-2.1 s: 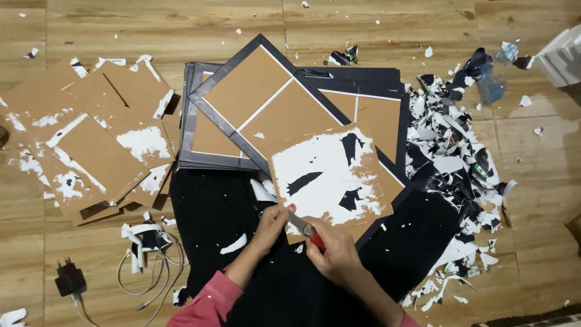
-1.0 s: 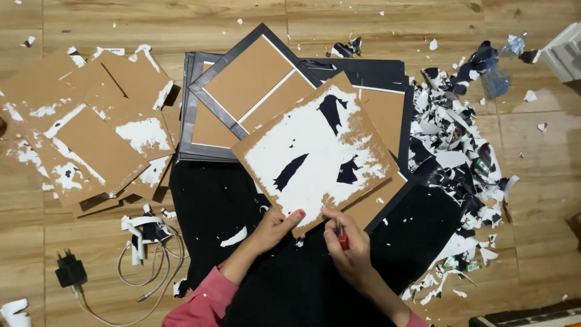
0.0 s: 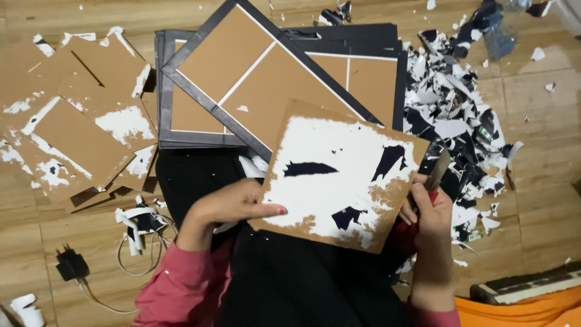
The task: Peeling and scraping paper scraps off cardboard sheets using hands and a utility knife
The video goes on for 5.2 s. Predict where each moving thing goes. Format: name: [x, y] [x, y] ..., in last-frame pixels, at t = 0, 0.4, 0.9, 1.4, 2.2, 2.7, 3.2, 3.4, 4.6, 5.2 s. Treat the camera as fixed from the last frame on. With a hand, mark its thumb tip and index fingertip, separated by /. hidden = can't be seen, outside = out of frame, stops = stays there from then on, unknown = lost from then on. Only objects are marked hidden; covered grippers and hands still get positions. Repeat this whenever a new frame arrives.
cardboard sheet with white and black paper remnants: [340, 177] [331, 148] [328, 153] [317, 154] [319, 158] [320, 157] [318, 157] [330, 160] [319, 149] [316, 144]
red utility knife: [430, 193] [367, 223] [367, 227] [365, 230] [388, 218] [386, 212] [387, 208] [389, 211] [367, 223] [383, 186]
left hand: [279, 207]/[260, 219] [238, 157]/[278, 191] [299, 195]/[309, 215] [290, 198]/[291, 225] [234, 159]/[236, 156] outside unknown
right hand: [415, 184]/[408, 177] [352, 208]/[356, 210] [351, 205]/[350, 209] [345, 211]/[348, 216] [372, 197]/[374, 204] [371, 196]/[372, 203] [370, 192]/[370, 199] [373, 193]/[375, 203] [364, 225]/[363, 200] [383, 197]/[386, 170]

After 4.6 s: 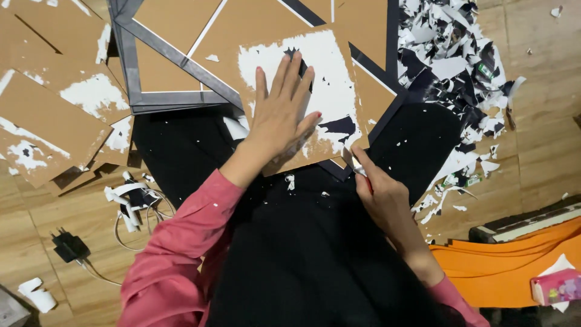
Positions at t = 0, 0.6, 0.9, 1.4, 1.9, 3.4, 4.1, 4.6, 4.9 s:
red utility knife: [361, 173] [376, 132] [379, 136] [378, 133] [375, 134] [378, 133] [306, 78] [306, 106] [306, 106]
left hand: [322, 113]/[311, 72] [341, 118]/[358, 109] [346, 112]/[353, 111] [346, 121]/[353, 121] [357, 122]/[352, 121] [362, 134]/[360, 128] outside outside unknown
right hand: [358, 176]/[355, 149] [376, 144]/[378, 115] [381, 143]/[381, 122] [380, 141]/[381, 120] [378, 143]/[379, 122] [378, 142]/[380, 120] [303, 84]/[308, 37] outside outside

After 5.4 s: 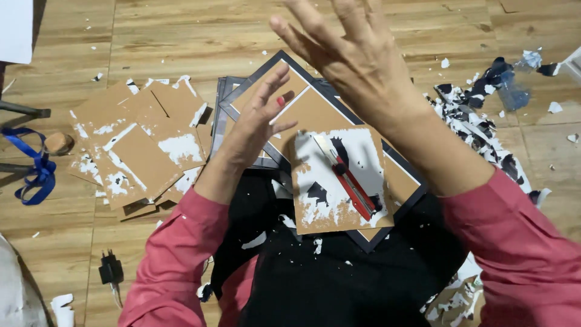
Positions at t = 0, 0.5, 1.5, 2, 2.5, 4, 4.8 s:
red utility knife: [348, 181] [348, 181] [389, 175] [375, 179] [365, 175] [364, 166] [407, 221]
left hand: [281, 103]/[285, 67] [249, 102]/[262, 88] [343, 177]/[330, 139] [341, 178]/[329, 141] [256, 108]/[223, 66] [330, 181]/[319, 143] [342, 184]/[342, 152]
right hand: [328, 44]/[274, 16] [240, 79]/outside [390, 193]/[390, 173] [373, 193]/[379, 162] [331, 118]/[326, 69] [350, 165]/[358, 131] [364, 199]/[357, 176]

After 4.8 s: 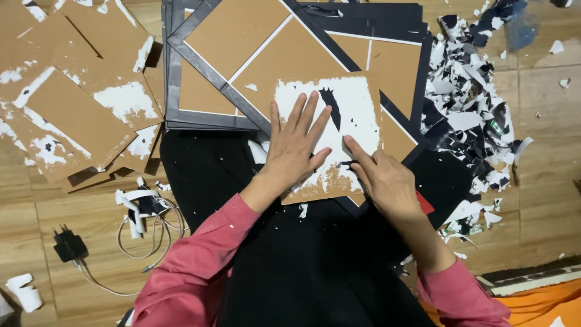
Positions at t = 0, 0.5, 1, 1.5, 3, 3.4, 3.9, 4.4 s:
cardboard sheet with white and black paper remnants: [327, 138] [327, 141] [326, 136] [327, 139] [330, 136] [328, 134] [335, 113] [333, 112]
red utility knife: [399, 186] [413, 187] [412, 193] [414, 218] [398, 229] [408, 219] [442, 214] [440, 211]
large dark-bordered cardboard cover: [285, 62] [285, 62] [285, 62] [285, 62] [285, 62] [285, 62] [313, 30] [314, 32]
left hand: [330, 147]/[331, 109] [332, 151]/[330, 110] [331, 148]/[330, 108] [328, 167]/[331, 127] [337, 143]/[341, 104] [337, 137]/[341, 99] [346, 114]/[356, 77] [345, 114]/[356, 78]
right hand: [355, 166]/[348, 138] [349, 158]/[339, 130] [350, 158]/[341, 131] [352, 192]/[343, 163] [369, 204]/[364, 185] [379, 201]/[375, 172] [377, 186]/[366, 158] [381, 182]/[371, 154]

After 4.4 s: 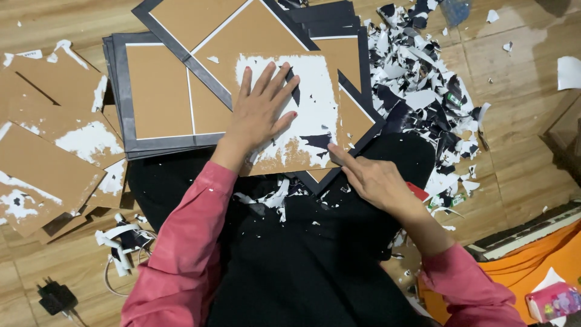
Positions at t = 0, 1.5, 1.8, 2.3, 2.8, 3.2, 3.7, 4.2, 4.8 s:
red utility knife: [407, 187] [345, 179] [340, 198] [365, 169] [365, 166] [356, 164] [345, 161] [323, 116] [364, 132]
large dark-bordered cardboard cover: [250, 42] [237, 45] stops
left hand: [298, 112]/[301, 76] [250, 94]/[253, 69] [249, 94]/[253, 70] [250, 95]/[254, 70] [250, 95]/[254, 70] stops
right hand: [345, 170]/[330, 145] [276, 178]/[252, 155] [270, 207]/[246, 188] [294, 169]/[275, 145] [296, 166]/[273, 146] [299, 153]/[283, 133] [297, 159]/[282, 130] [331, 119]/[317, 97] [307, 157]/[277, 144]

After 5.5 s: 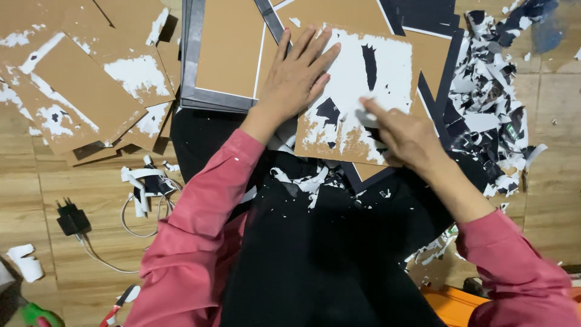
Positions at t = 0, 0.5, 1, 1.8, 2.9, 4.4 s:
red utility knife: [374, 122] [440, 152] [461, 145] [374, 122] [457, 145] [426, 135]
right hand: [380, 122]/[370, 102] [362, 139]/[345, 110] [383, 138]/[368, 111] [376, 127]/[366, 101] [376, 128]/[364, 97] [359, 143]/[330, 136]

